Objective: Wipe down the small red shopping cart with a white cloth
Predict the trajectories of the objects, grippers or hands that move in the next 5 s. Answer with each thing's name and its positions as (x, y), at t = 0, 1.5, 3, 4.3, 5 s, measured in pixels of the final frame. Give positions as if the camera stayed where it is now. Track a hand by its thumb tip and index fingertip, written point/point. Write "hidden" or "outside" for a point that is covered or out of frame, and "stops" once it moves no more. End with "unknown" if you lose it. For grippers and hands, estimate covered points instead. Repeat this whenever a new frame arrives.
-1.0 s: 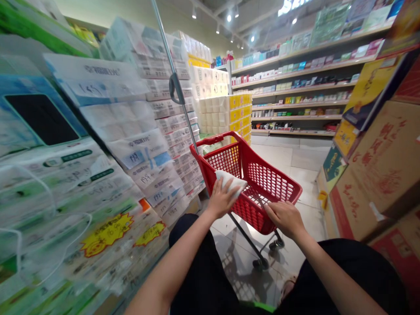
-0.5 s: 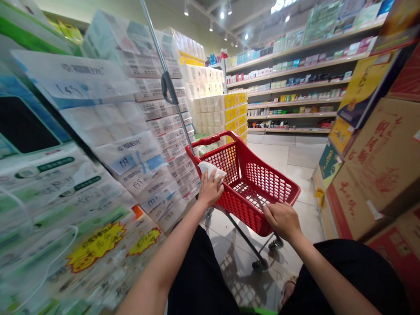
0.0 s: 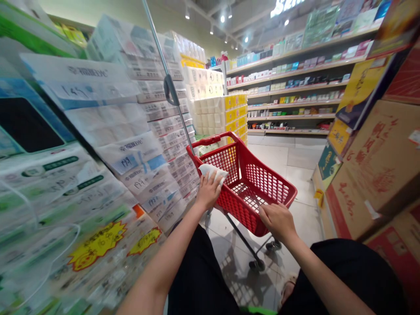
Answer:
small red shopping cart: (243, 185) (234, 185) (234, 184) (251, 180) (247, 182)
white cloth: (213, 174) (223, 197) (245, 211) (245, 213) (254, 190)
left hand: (219, 186)/(223, 177) (226, 214)/(232, 202) (246, 216)/(251, 204) (234, 203)/(236, 191) (233, 208)/(235, 205)
right hand: (260, 208)/(264, 216) (258, 212)/(265, 208) (257, 216)/(257, 211) (242, 215)/(242, 202) (270, 195)/(259, 188)

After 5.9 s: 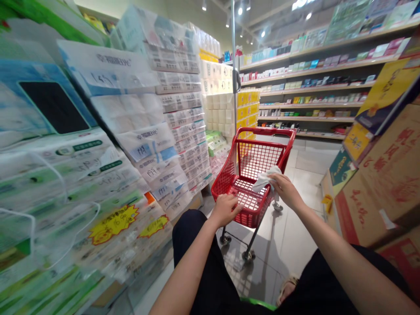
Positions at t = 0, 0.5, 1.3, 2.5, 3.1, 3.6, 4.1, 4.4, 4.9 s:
white cloth: (266, 179) (254, 203) (270, 173) (257, 199) (260, 205) (272, 194) (272, 206) (260, 211) (256, 217)
left hand: (243, 205)/(237, 210) (247, 197)/(247, 194) (256, 213)/(244, 211) (256, 223)/(244, 220) (260, 220)/(249, 203) (239, 210)/(232, 201) (255, 211)/(248, 196) (247, 216)/(256, 200) (250, 205)/(255, 196)
right hand: (272, 181)/(267, 177) (250, 215)/(243, 209) (274, 174)/(271, 172) (262, 202)/(257, 197) (260, 217)/(252, 211) (280, 205)/(272, 195) (269, 216)/(262, 206) (260, 217)/(254, 203) (267, 217)/(260, 207)

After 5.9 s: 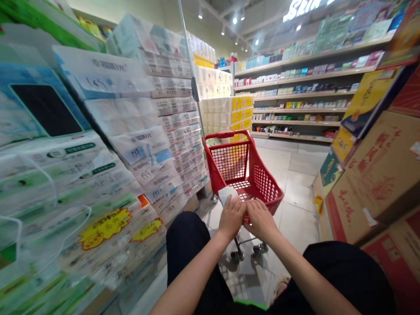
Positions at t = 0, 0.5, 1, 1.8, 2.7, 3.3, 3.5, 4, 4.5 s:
small red shopping cart: (240, 179) (246, 185) (250, 188) (251, 187) (245, 183) (241, 183) (237, 183) stops
white cloth: (228, 196) (226, 184) (230, 189) (217, 175) (221, 175) (231, 213) (220, 209) (218, 214) (245, 211)
left hand: (245, 210)/(246, 207) (238, 195)/(241, 189) (241, 203)/(245, 196) (227, 185)/(231, 180) (229, 184)/(230, 180) (232, 213)/(237, 199) (220, 200)/(225, 192) (218, 212)/(221, 199) (251, 224)/(250, 201)
right hand: (249, 216)/(246, 204) (256, 228)/(259, 208) (252, 219)/(256, 221) (257, 223)/(261, 223) (272, 217)/(273, 207) (260, 214)/(264, 210) (251, 217)/(255, 213) (251, 221)/(249, 209) (250, 221)/(248, 198)

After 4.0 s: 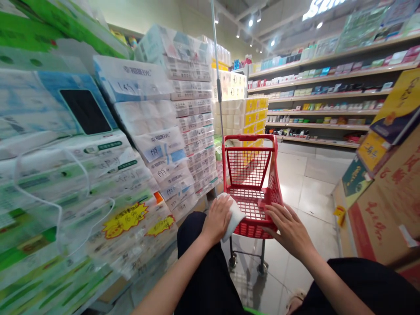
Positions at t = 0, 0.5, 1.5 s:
white cloth: (231, 216) (261, 216) (267, 217)
left hand: (231, 214)/(234, 202) (265, 229)/(265, 206) (257, 219)/(248, 219)
right hand: (265, 227)/(263, 213) (265, 227)/(264, 203) (272, 226)/(265, 211)

